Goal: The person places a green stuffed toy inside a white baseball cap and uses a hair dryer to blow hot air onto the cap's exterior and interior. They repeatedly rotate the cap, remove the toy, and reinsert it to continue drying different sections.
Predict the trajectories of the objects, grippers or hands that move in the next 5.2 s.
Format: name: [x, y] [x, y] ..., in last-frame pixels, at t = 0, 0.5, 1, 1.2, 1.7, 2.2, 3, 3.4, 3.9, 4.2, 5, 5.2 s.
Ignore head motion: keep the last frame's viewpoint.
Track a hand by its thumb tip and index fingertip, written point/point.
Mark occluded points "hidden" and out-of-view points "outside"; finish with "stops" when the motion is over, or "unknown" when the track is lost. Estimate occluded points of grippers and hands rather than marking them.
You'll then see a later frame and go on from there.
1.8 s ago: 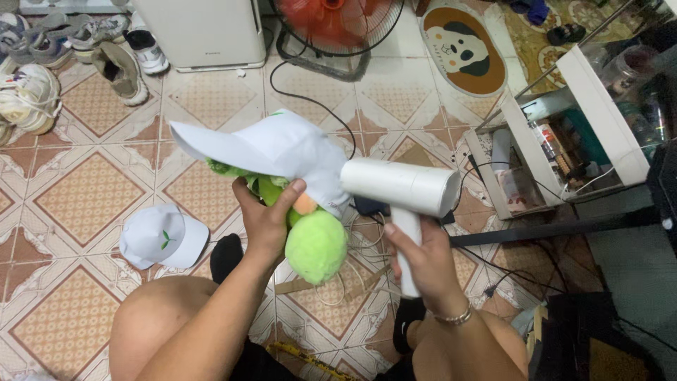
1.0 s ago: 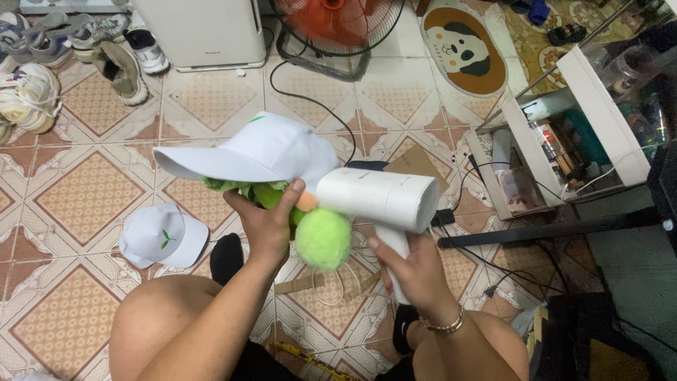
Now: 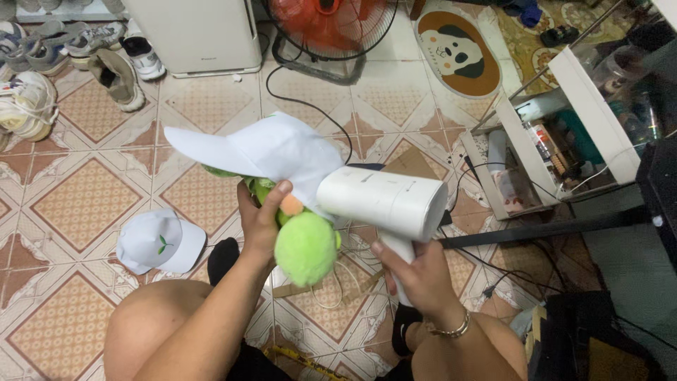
white baseball cap with green sprout logo: [271, 151] [295, 161] [292, 161] [294, 161] [297, 162] [298, 161] [298, 186] [295, 185] [317, 209] [318, 211] [324, 219] [323, 218]
green stuffed toy: [293, 225] [312, 226] [300, 221] [299, 219] [299, 219] [296, 208] [259, 191] [236, 181] [252, 202] [249, 202] [253, 211] [251, 210]
white handheld dryer (steamer): [386, 210] [408, 195] [393, 206] [401, 200] [397, 206] [410, 194] [409, 208] [410, 209] [418, 211] [411, 217] stops
left hand: [287, 186]/[261, 168] [327, 203]/[270, 173] [325, 206]/[257, 167] [326, 208]/[257, 167] [326, 212]/[257, 165] [322, 210]/[250, 160] [312, 201]/[252, 172] [302, 198]/[254, 178] [304, 212]/[311, 213] [302, 214]/[310, 214] [308, 224]/[321, 223] [306, 225]/[321, 225]
right hand: [379, 242]/[379, 237] [387, 235]/[390, 231] [384, 240]/[386, 236] [385, 240]/[387, 238] [388, 238]/[390, 235] [396, 234]/[394, 226] [402, 242]/[401, 241] [407, 243]/[405, 237] [418, 251]/[418, 237] [411, 256]/[414, 249] stops

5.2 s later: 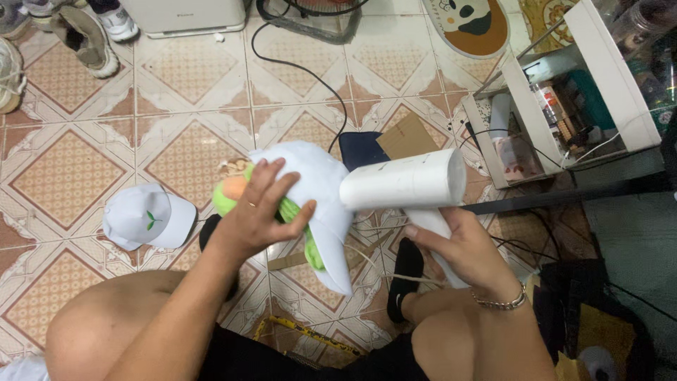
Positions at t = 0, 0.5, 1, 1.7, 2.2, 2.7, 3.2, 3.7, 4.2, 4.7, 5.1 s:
white baseball cap with green sprout logo: [314, 198] [314, 197] [321, 208] [319, 207] [321, 209] [315, 213] [317, 211] [318, 212] [322, 213] [312, 219] [309, 228]
white handheld dryer (steamer): [408, 189] [407, 195] [410, 184] [407, 185] [432, 181] [407, 200] [411, 190] [410, 189] [412, 187] [406, 201] [450, 176]
left hand: [296, 206]/[312, 206] [292, 206]/[311, 212] [296, 214]/[318, 222] [297, 212]/[316, 219] [298, 215]/[306, 206] [295, 214]/[307, 211] [296, 217]/[304, 211] [294, 214]/[305, 211] [295, 214]/[307, 214] [297, 230]/[300, 211] [301, 226]/[278, 193]
right hand: [410, 232]/[409, 224] [412, 233]/[410, 227] [411, 227]/[412, 226] [409, 230]/[410, 224] [432, 221]/[429, 212] [417, 237]/[414, 225] [414, 232]/[412, 225] [414, 231]/[412, 222] [415, 230]/[414, 227] [415, 238]/[409, 220] [443, 215]/[435, 199]

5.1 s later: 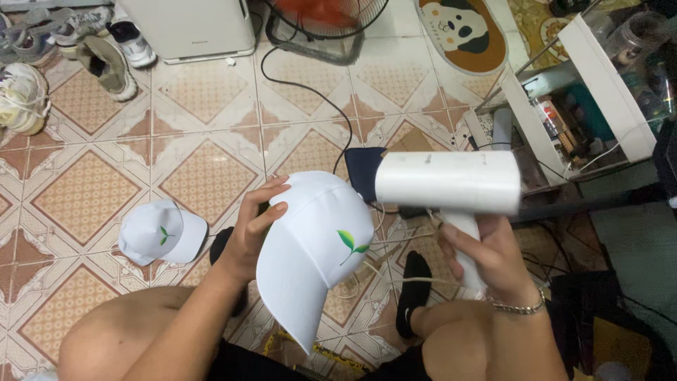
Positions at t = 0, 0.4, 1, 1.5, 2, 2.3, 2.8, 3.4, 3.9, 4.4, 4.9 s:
white baseball cap with green sprout logo: [314, 241] [320, 241] [320, 234] [274, 187] [270, 200] [268, 199] [263, 200] [279, 210] [281, 216] [275, 210] [294, 215]
green stuffed toy: [254, 208] [258, 208] [251, 207] [309, 243] [319, 223] [317, 221] [313, 217] hidden hidden hidden hidden
white handheld dryer (steamer): [450, 190] [407, 211] [404, 209] [450, 182] [394, 200] [379, 219] [386, 205] [401, 195] [402, 195] [410, 172] hidden
left hand: [306, 240]/[285, 208] [311, 257]/[310, 220] [306, 239]/[309, 223] [315, 230]/[264, 177] [314, 218]/[263, 167] [301, 207]/[246, 160] [289, 204]/[233, 163] [300, 209]/[260, 166] [299, 209]/[262, 168] [239, 188]/[193, 167] [240, 198]/[198, 184]
right hand: [443, 228]/[436, 213] [417, 251]/[413, 234] [408, 250]/[407, 239] [429, 215]/[425, 209] [382, 239]/[383, 228] [374, 257]/[376, 244] [375, 246]/[374, 238] [392, 234]/[382, 229] [394, 232]/[383, 226] [416, 199]/[400, 204] [331, 248]/[331, 231]

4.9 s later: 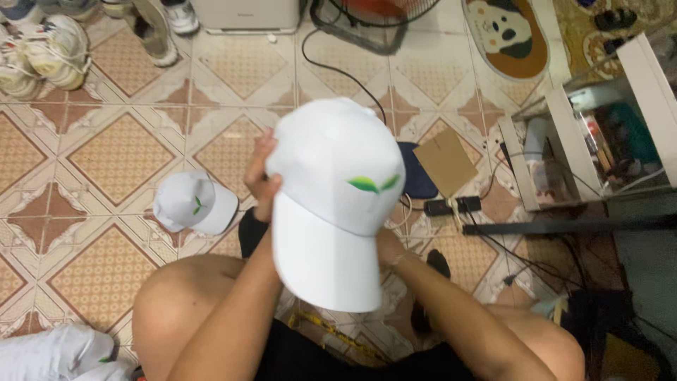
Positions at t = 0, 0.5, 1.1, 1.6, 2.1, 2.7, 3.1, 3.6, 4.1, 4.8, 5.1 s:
white baseball cap with green sprout logo: [333, 195] [350, 177] [444, 243] outside [407, 372] [386, 375] outside outside outside outside outside
green stuffed toy: hidden [291, 173] [426, 291] hidden hidden hidden hidden hidden hidden hidden hidden
left hand: [298, 172]/[259, 153] [350, 177]/[299, 157] [429, 283]/[375, 239] outside outside outside/[328, 309] outside outside outside outside outside
right hand: [358, 231]/[359, 214] [336, 215]/[339, 210] [436, 293]/[507, 241] outside/[447, 347] outside outside/[412, 343] outside outside outside outside outside

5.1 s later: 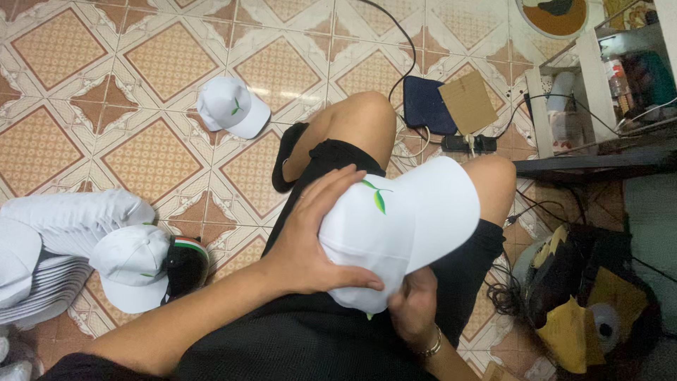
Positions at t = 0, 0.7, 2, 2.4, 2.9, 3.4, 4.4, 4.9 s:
white baseball cap with green sprout logo: [388, 229] [396, 238] [319, 21] [322, 49] [314, 6] outside outside outside
green stuffed toy: hidden hidden hidden hidden hidden outside [369, 1] outside
white handheld dryer (steamer): hidden hidden hidden hidden [405, 99] [563, 48] [507, 64] [516, 70]
left hand: [373, 284]/[359, 175] [322, 245]/[317, 170] [262, 30]/[280, 15] [269, 38]/[284, 23] [299, 25]/[308, 15] outside outside outside
right hand: [395, 296]/[387, 248] [427, 266]/[425, 232] [345, 131]/[343, 126] [320, 143]/[321, 142] [410, 109]/[406, 107] [516, 77]/[523, 69] [470, 98]/[475, 90] [477, 105]/[480, 103]

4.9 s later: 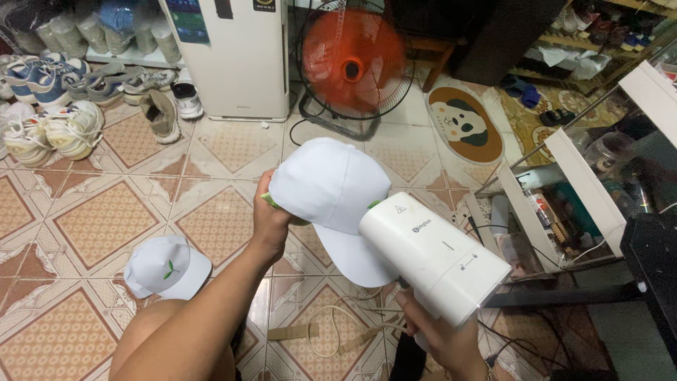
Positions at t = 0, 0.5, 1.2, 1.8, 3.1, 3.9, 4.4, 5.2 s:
white baseball cap with green sprout logo: [334, 199] [334, 201] [386, 263] [348, 242] [314, 212] [320, 208] [319, 209] [317, 215]
green stuffed toy: [278, 206] [279, 208] [334, 256] hidden [255, 204] [264, 205] stops
white handheld dryer (steamer): [434, 260] [431, 261] [500, 254] [462, 249] [401, 265] [411, 252] [394, 264] [409, 254]
left hand: [301, 196]/[290, 173] [303, 199]/[291, 177] [321, 241]/[347, 222] [292, 203]/[314, 209] [273, 191]/[273, 174] [285, 192]/[276, 173] stops
right hand: [403, 301]/[407, 294] [402, 298]/[405, 292] [430, 268]/[441, 251] [419, 272]/[418, 261] [380, 303]/[382, 296] [387, 288]/[392, 281] [380, 301]/[386, 290] [389, 289]/[393, 287]

